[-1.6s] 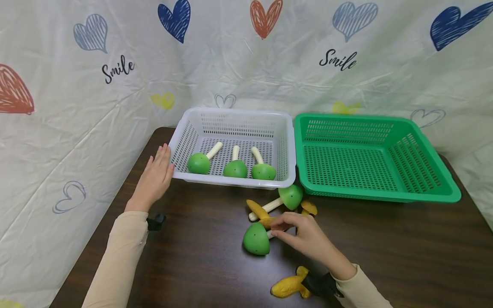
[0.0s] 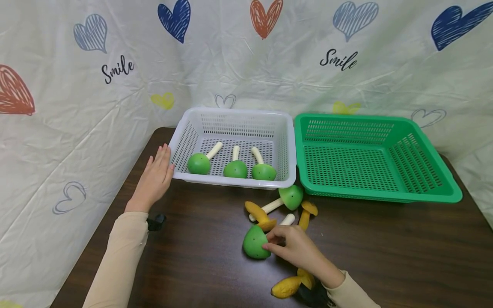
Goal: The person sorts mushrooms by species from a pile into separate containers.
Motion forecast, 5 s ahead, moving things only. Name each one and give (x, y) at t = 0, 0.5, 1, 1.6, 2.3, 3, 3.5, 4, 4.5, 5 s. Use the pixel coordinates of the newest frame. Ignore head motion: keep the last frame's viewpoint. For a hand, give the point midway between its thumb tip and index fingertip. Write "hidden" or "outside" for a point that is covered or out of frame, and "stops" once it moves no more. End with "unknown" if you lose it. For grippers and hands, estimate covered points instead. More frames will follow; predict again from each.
green-capped mushroom with white stem: (260, 240) (263, 241) (262, 245) (261, 247) (260, 220) (256, 184) (251, 164) (250, 163) (248, 164) (248, 158)
right hand: (270, 247) (274, 247) (275, 252) (276, 255) (279, 224) (272, 188) (267, 168) (263, 164) (261, 162) (264, 156)

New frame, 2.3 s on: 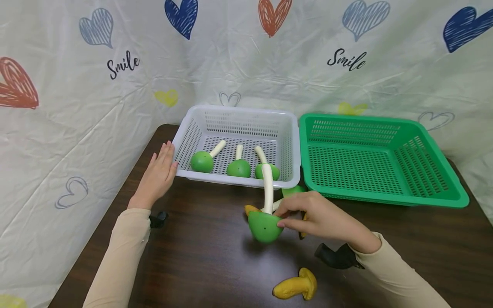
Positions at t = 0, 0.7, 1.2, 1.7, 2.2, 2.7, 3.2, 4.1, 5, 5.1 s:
green-capped mushroom with white stem: (265, 221) (260, 184) (256, 164) (254, 162) (253, 163) (252, 157) stops
right hand: (284, 226) (277, 189) (272, 168) (268, 164) (266, 162) (269, 156) (276, 161) (301, 188) (314, 210) (313, 208)

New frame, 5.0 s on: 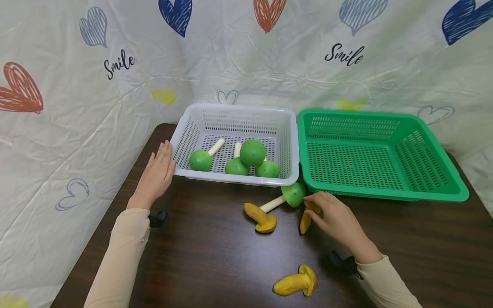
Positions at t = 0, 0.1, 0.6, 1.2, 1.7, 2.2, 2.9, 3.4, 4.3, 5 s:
green-capped mushroom with long white stem: (290, 196) (290, 196) (290, 196) (289, 203) (293, 211) (294, 218) (295, 226) (291, 227) (289, 229) (280, 224)
curved ochre-yellow mushroom: (260, 217) (260, 217) (260, 217) (258, 221) (257, 225) (257, 228) (251, 226) stops
right hand: (313, 207) (312, 205) (311, 203) (310, 209) (305, 212) (304, 218) (306, 228) (300, 227) (301, 234) (292, 228)

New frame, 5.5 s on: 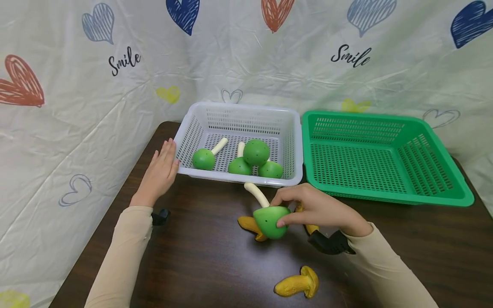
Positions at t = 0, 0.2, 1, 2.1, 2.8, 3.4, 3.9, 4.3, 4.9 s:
green-capped mushroom with long white stem: (270, 218) (266, 216) (248, 189) (215, 156) (217, 160) stops
right hand: (281, 223) (278, 219) (260, 192) (221, 155) (221, 155) (235, 157) (269, 174) (291, 194) (319, 237)

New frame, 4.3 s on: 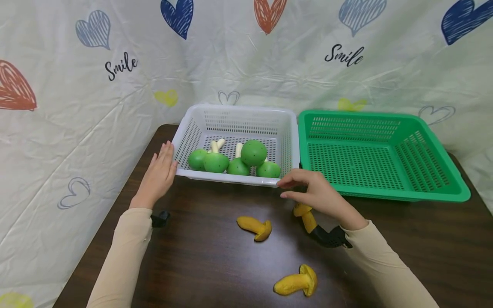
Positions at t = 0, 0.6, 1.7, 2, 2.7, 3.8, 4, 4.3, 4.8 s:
thick bright yellow mushroom: (297, 281) (297, 281) (297, 281) (297, 282) (298, 274) (317, 212) (317, 202) (323, 183) (332, 168)
right hand: (287, 193) (316, 235) (314, 276) (313, 280) (314, 273) (337, 217) (339, 206) (343, 190) (351, 174)

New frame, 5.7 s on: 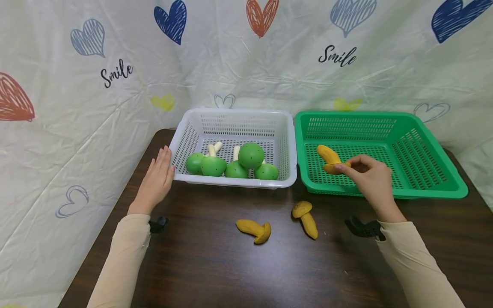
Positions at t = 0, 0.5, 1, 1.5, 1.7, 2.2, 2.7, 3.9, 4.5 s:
thick bright yellow mushroom: (330, 159) (323, 160) (324, 160) (323, 158) (323, 158) (318, 167) (318, 166) (316, 172) (316, 172)
right hand: (348, 167) (340, 170) (339, 170) (338, 166) (338, 164) (331, 169) (330, 167) (334, 169) (326, 186)

